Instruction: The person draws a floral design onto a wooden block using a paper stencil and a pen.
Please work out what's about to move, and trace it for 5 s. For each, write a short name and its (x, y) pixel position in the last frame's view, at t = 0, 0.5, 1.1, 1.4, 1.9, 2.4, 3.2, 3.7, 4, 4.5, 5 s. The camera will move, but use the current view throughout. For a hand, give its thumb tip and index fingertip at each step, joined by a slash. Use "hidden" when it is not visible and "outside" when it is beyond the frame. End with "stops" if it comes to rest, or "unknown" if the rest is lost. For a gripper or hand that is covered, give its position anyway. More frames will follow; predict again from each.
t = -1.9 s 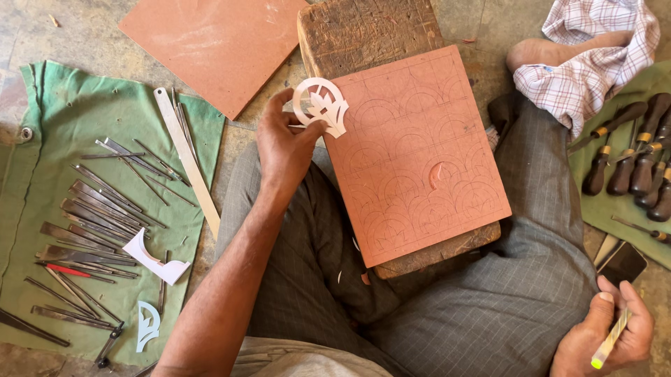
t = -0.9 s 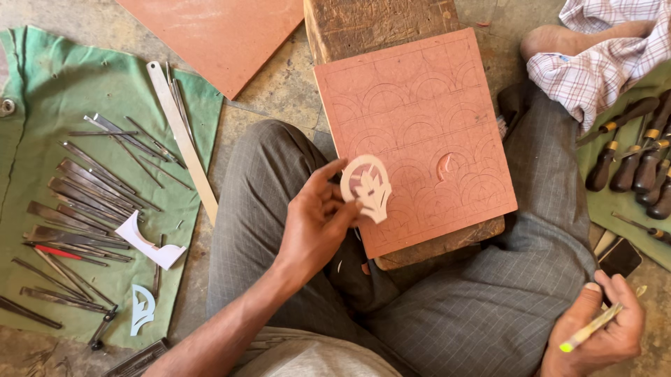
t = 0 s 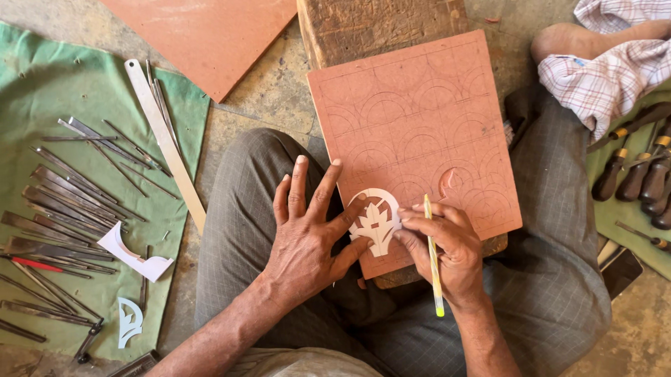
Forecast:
white floral paper stencil: (374, 221) (377, 192) (375, 188) (376, 188) (376, 187) (374, 182) stops
yellow striped pen: (433, 256) (434, 219) (432, 217) (431, 216) (430, 215) (429, 210) (430, 208) (429, 209) (428, 207) (460, 181) (454, 176)
left hand: (367, 244)/(363, 205) (371, 214)/(363, 171) (371, 210)/(362, 166) (371, 209)/(361, 165) (369, 210)/(362, 163) (368, 209)/(362, 161) (370, 210)/(360, 161) (373, 208)/(358, 165) (373, 214)/(378, 190) stops
right hand: (395, 235)/(405, 221) (397, 197)/(405, 182) (395, 196)/(403, 181) (395, 195)/(402, 180) (396, 193)/(405, 173) (395, 190)/(402, 172) (394, 189)/(402, 171) (394, 188)/(402, 170) (400, 185)/(402, 170) (417, 181)/(407, 172) (411, 179)/(403, 173)

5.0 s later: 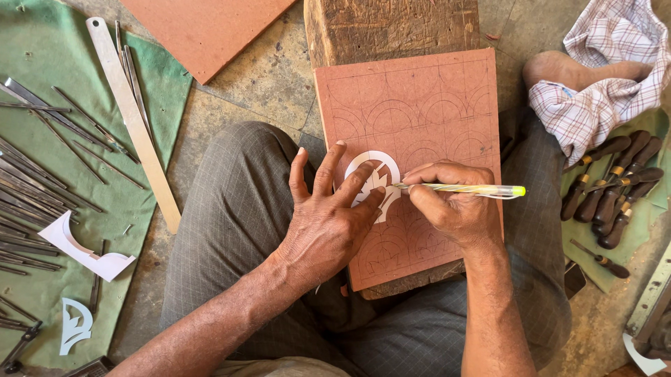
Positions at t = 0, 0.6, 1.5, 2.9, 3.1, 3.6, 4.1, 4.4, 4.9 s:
white floral paper stencil: (373, 185) (371, 182) (276, 295) (275, 295) (275, 296) (275, 298) stops
yellow striped pen: (459, 188) (493, 214) (465, 201) (469, 202) (466, 202) (473, 210) (418, 235) stops
left hand: (375, 221)/(380, 195) (370, 211)/(370, 155) (259, 297)/(262, 263) (260, 293)/(263, 262) (260, 295)/(262, 262) (259, 300)/(262, 267) stops
right hand: (416, 187)/(407, 180) (450, 197)/(443, 189) (419, 191)/(414, 185) (425, 192)/(417, 186) (422, 192)/(416, 187) (434, 196)/(422, 189) (388, 211)/(377, 198) (387, 212)/(377, 199) (384, 214)/(371, 201)

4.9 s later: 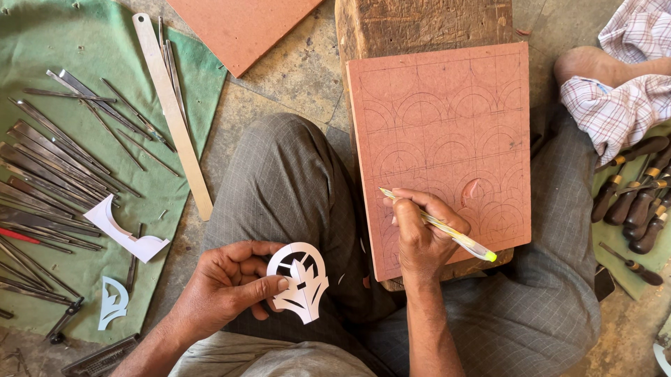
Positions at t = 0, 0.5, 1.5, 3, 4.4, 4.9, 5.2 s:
yellow striped pen: (438, 223) (437, 223) (479, 204) (477, 205) (475, 199) (460, 187) (463, 187)
right hand: (409, 202)/(397, 189) (405, 203)/(394, 192) (446, 190)/(435, 181) (444, 190)/(432, 181) (433, 189)/(423, 186) (417, 185)/(409, 180) (420, 185)/(412, 182)

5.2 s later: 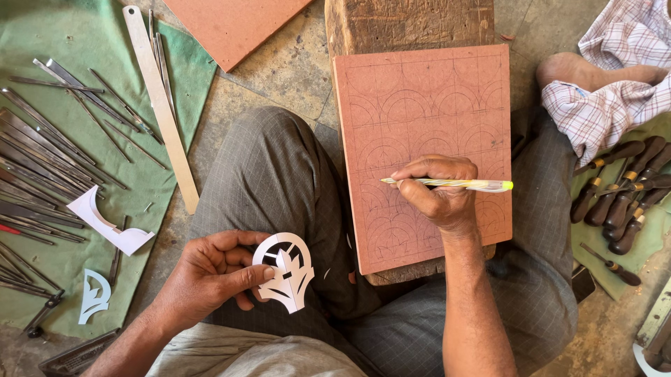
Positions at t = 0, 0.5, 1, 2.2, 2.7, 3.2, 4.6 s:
right hand: (406, 180)/(398, 177) (410, 180)/(401, 179) (413, 183)/(404, 183) (429, 174)/(413, 166) (426, 175)/(411, 168) (425, 177)/(410, 169) (412, 175)/(403, 173)

